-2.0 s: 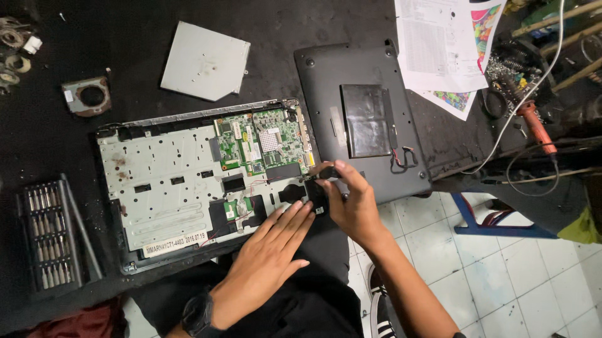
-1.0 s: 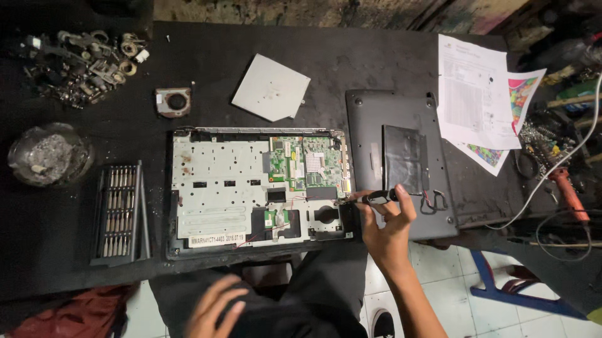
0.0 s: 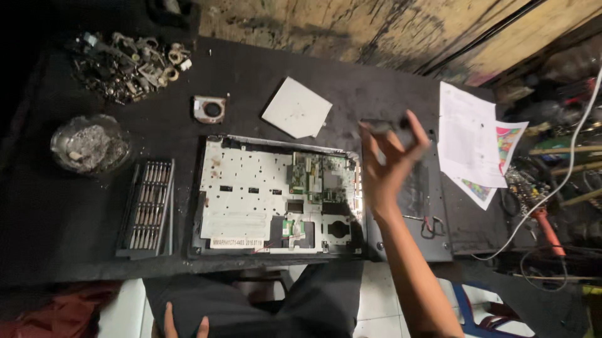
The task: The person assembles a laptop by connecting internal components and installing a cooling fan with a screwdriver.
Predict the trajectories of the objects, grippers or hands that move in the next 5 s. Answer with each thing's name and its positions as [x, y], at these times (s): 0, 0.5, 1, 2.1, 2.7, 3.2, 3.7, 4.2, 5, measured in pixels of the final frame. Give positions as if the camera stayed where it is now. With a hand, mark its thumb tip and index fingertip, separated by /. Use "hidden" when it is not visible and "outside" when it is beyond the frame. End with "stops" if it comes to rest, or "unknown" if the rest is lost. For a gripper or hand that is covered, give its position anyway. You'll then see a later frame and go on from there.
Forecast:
black and white screwdriver: [386, 128] [321, 77] [360, 102] [437, 334] [430, 332] [400, 320] [311, 246] [290, 240] [268, 252]
right hand: [363, 137]/[407, 117] [312, 87]/[336, 62] [344, 108]/[386, 87] [479, 337]/[402, 329] outside/[384, 318] [386, 337]/[389, 302] [298, 249]/[332, 239] [284, 246]/[307, 235] [267, 253]/[272, 249]

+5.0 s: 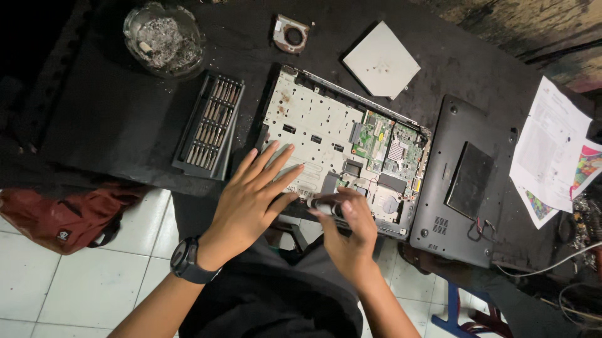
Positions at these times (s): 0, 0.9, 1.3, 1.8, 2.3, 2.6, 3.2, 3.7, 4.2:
black and white screwdriver: [329, 207] [322, 202] [324, 201] [321, 212] [328, 200] [330, 195] [342, 197] [319, 206] [321, 206]
right hand: [320, 207]/[344, 204] [306, 205]/[338, 197] [308, 205]/[331, 191] [325, 211]/[336, 211] [312, 207]/[344, 202] [324, 207]/[355, 200] [321, 205]/[373, 204] [311, 210]/[339, 215] [303, 210]/[341, 210]

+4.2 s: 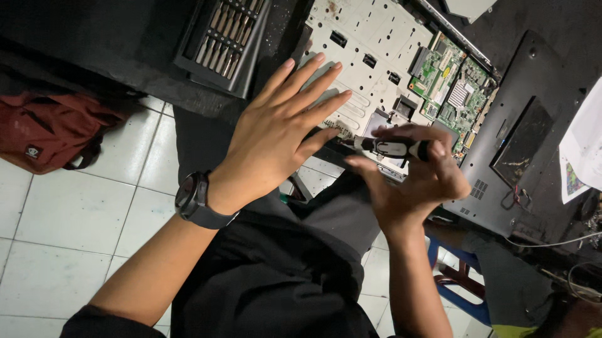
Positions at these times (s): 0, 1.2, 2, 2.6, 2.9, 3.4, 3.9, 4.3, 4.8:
black and white screwdriver: [390, 147] [387, 149] [390, 153] [385, 147] [382, 148] [379, 143] [356, 137] [371, 138] [417, 234]
left hand: [338, 132]/[353, 90] [339, 131]/[352, 91] [336, 130]/[353, 93] [336, 130]/[354, 92] [340, 129]/[355, 91] [349, 132]/[370, 91] [354, 136]/[376, 102] [344, 131]/[363, 108] [357, 132]/[361, 122]
right hand: [351, 151]/[440, 155] [354, 150]/[415, 150] [370, 151]/[426, 167] [367, 146]/[424, 156] [364, 152]/[417, 159] [361, 149]/[410, 138] [359, 165]/[356, 131] [364, 161]/[367, 128] [416, 239]/[402, 210]

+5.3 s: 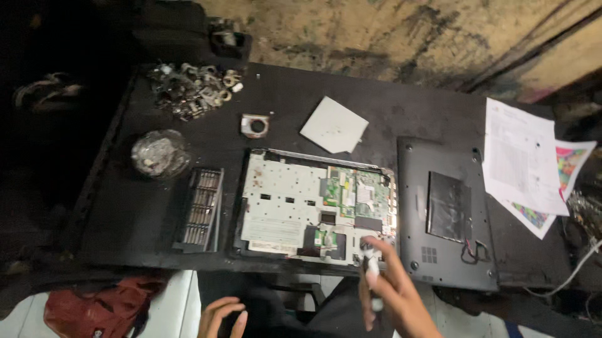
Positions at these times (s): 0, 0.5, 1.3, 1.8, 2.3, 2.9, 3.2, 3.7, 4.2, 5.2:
black and white screwdriver: [373, 274] [282, 117] [317, 121] [405, 228] [391, 234] [426, 234] [416, 240] [402, 240] [401, 239] [399, 236]
small metal cooling fan: [255, 126] [255, 126] [297, 131] [383, 241] [374, 243] stops
left hand: [244, 312]/[242, 308] [239, 322]/[205, 307] [233, 321]/[201, 310] [235, 319]/[205, 304] [235, 326]/[206, 307] [242, 319]/[226, 300] [366, 289]/[373, 280] [386, 254]/[385, 233] [382, 256]/[381, 236] [379, 255]/[381, 233]
right hand: [364, 277]/[361, 237] [268, 130]/[284, 105] [297, 134]/[308, 119] [386, 236]/[390, 222] [375, 238]/[382, 230] [406, 229]/[407, 223] [403, 232]/[402, 228] [396, 241]/[395, 230] [393, 241]/[395, 228] [390, 240]/[394, 228]

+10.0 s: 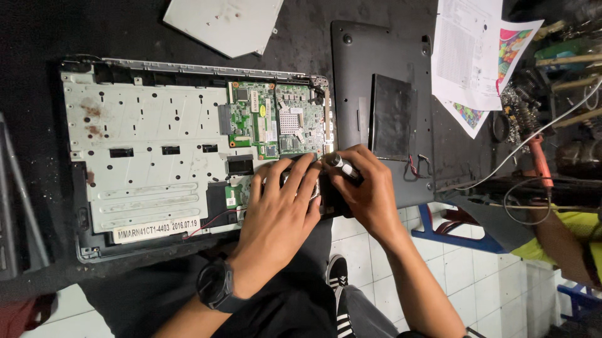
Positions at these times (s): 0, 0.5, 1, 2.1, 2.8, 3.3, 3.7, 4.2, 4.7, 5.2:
black and white screwdriver: [344, 166] [333, 168] [331, 169] [338, 162] [371, 189] [311, 270] [306, 268] [300, 257] [297, 253] [294, 248]
small metal cooling fan: [305, 184] [304, 184] [302, 185] [300, 185] [291, 184] [279, 183] [280, 178] [281, 172] stops
left hand: [319, 199]/[314, 168] [316, 200]/[312, 174] [315, 199]/[313, 175] [318, 199]/[311, 168] [303, 189]/[318, 162] [307, 191]/[320, 167] [312, 191]/[321, 166] [327, 185]/[332, 163] [208, 22]/[201, 21] [211, 22]/[201, 23]
right hand: [331, 170]/[329, 159] [338, 174]/[330, 154] [335, 169]/[333, 156] [333, 168]/[329, 151] [343, 198]/[347, 192] [298, 277]/[292, 287] [296, 273]/[292, 284] [292, 259]/[285, 270] [290, 255]/[281, 264] [294, 246]/[277, 247]

